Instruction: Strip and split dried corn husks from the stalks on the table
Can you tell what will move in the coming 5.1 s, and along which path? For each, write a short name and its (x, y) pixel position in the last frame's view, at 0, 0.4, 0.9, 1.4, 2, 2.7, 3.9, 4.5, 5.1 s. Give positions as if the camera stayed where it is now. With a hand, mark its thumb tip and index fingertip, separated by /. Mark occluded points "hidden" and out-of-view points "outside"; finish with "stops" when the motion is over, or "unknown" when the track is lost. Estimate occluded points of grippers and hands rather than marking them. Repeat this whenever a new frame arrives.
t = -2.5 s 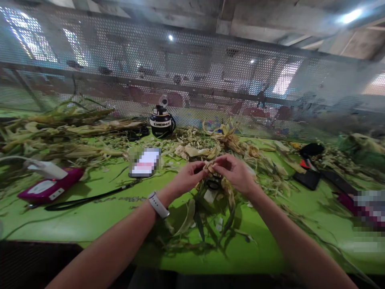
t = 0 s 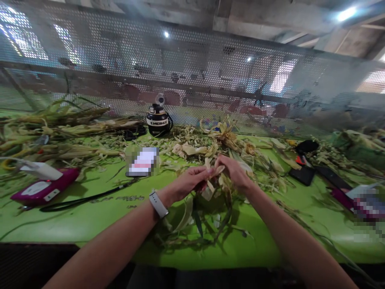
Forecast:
bunch of thin corn husk strips: (212, 173) (209, 173) (203, 161) (201, 158) (202, 157) (204, 159) (208, 175) (214, 186) (212, 193)
left hand: (215, 173)/(215, 183) (216, 176)/(210, 182) (209, 163)/(205, 171) (203, 156)/(202, 162) (207, 161)/(207, 162) (202, 162)/(206, 164) (218, 180)/(211, 191) (218, 186)/(218, 188) (220, 192)/(208, 199)
right hand: (217, 157)/(216, 172) (213, 159)/(218, 172) (207, 168)/(215, 178) (211, 162)/(214, 174) (202, 171)/(205, 180) (216, 159)/(219, 174) (212, 175)/(205, 171) (210, 176)/(206, 179) (206, 175)/(202, 176)

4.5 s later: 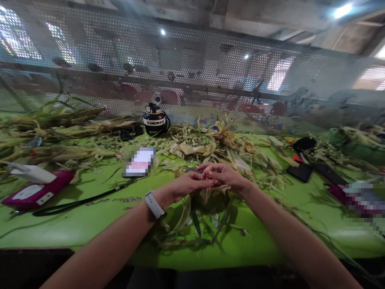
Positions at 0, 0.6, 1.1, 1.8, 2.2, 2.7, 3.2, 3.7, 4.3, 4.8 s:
bunch of thin corn husk strips: (212, 185) (210, 192) (209, 172) (210, 172) (204, 160) (200, 160) (201, 157) (197, 159) (198, 164) (202, 169)
left hand: (216, 185)/(216, 187) (218, 191)/(206, 198) (213, 172)/(212, 178) (215, 173)/(214, 180) (204, 161)/(205, 168) (201, 159)/(200, 162) (206, 163)/(206, 159) (206, 162)/(207, 161) (199, 155)/(205, 155) (210, 167)/(208, 164)
right hand: (208, 175)/(204, 178) (204, 174)/(200, 176) (208, 161)/(212, 174) (217, 152)/(222, 169) (204, 167)/(208, 178) (206, 164)/(211, 176) (197, 173)/(201, 181) (197, 176)/(204, 184) (208, 161)/(209, 179) (211, 161)/(213, 174)

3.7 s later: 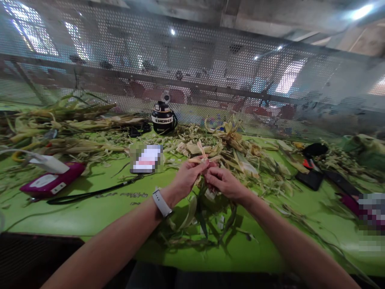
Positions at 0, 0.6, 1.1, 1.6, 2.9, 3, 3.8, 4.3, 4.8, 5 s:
bunch of thin corn husk strips: (205, 159) (205, 164) (209, 170) (209, 164) (211, 166) (212, 163) (209, 160) (216, 162) (211, 167) (206, 162)
left hand: (214, 163)/(214, 162) (207, 155)/(212, 156) (218, 168)/(215, 165) (211, 165)/(217, 157) (214, 170)/(214, 166) (210, 162)/(210, 155) (212, 164)/(215, 155) (205, 155)/(206, 150) (216, 168)/(215, 166) (205, 156)/(202, 156)
right hand: (204, 176)/(211, 185) (216, 162)/(216, 181) (218, 162)/(219, 175) (214, 167)/(208, 169) (209, 171)/(208, 168) (212, 167)/(211, 161) (215, 165)/(211, 163) (221, 164)/(225, 170) (215, 167)/(213, 171) (217, 161)/(218, 163)

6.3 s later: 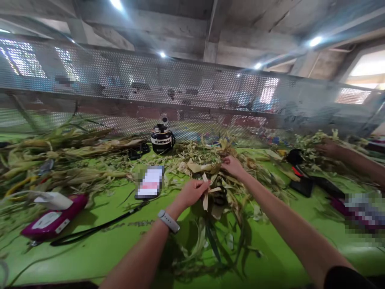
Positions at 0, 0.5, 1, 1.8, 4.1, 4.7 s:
bunch of thin corn husk strips: (208, 191) (209, 193) (208, 200) (198, 200) stops
narrow pale corn husk strip: (220, 167) (219, 160) (219, 173) (208, 168) hidden hidden
broad pointed corn husk: hidden hidden hidden hidden (250, 184) (260, 169)
left hand: (212, 182)/(204, 197) (214, 190)/(208, 200) (213, 190)/(207, 200) (188, 184)/(191, 184) (187, 169)/(183, 163) (196, 169)/(194, 165)
right hand: (221, 165)/(221, 162) (220, 148)/(219, 147) (224, 158)/(221, 158) (218, 171)/(215, 172) (243, 176)/(245, 180) (263, 157)/(262, 160)

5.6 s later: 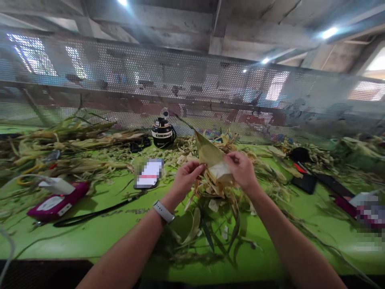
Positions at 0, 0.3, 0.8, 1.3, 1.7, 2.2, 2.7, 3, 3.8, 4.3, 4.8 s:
broad pointed corn husk: (212, 157) (208, 171) (208, 172) (225, 145) (223, 150) (223, 150) (223, 150) (223, 150) hidden hidden hidden
curled pale green corn husk: hidden hidden hidden hidden (252, 166) (256, 163) (247, 163) (233, 159) (226, 149) (224, 151) (228, 154)
left hand: (206, 166)/(205, 168) (208, 169)/(207, 169) (209, 171)/(209, 171) (204, 164)/(202, 162) (203, 165)/(202, 163) (202, 164)/(201, 164) (209, 168)/(205, 160) (230, 175)/(230, 153) (230, 157)/(227, 155) (230, 154)/(225, 154) (237, 158)/(233, 157)
right hand: (223, 156)/(224, 161) (213, 171)/(215, 173) (211, 176)/(216, 178) (238, 153)/(235, 147) (248, 168)/(247, 167) (249, 149)/(249, 152) (239, 154)/(239, 157) (233, 158)/(233, 162) (237, 157)/(236, 160) (249, 150)/(244, 153) (238, 155)/(240, 161)

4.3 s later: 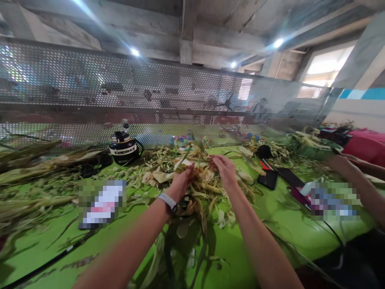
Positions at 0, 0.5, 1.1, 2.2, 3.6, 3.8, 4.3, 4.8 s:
curled pale green corn husk: (191, 162) (195, 165) (191, 166) (192, 165) (190, 153) (190, 153) (196, 158) (203, 157)
left hand: (197, 165)/(194, 164) (202, 169)/(200, 167) (193, 165)/(193, 164) (197, 177)/(202, 171) (197, 167)/(195, 170) (197, 166)/(195, 169) (201, 174)/(200, 172) (201, 178)/(195, 163)
right hand: (214, 158)/(211, 161) (204, 165)/(208, 170) (210, 159)/(212, 166) (215, 157)/(214, 159) (198, 169)/(203, 177) (196, 175)/(200, 179) (206, 160)/(206, 161) (205, 163)/(207, 162)

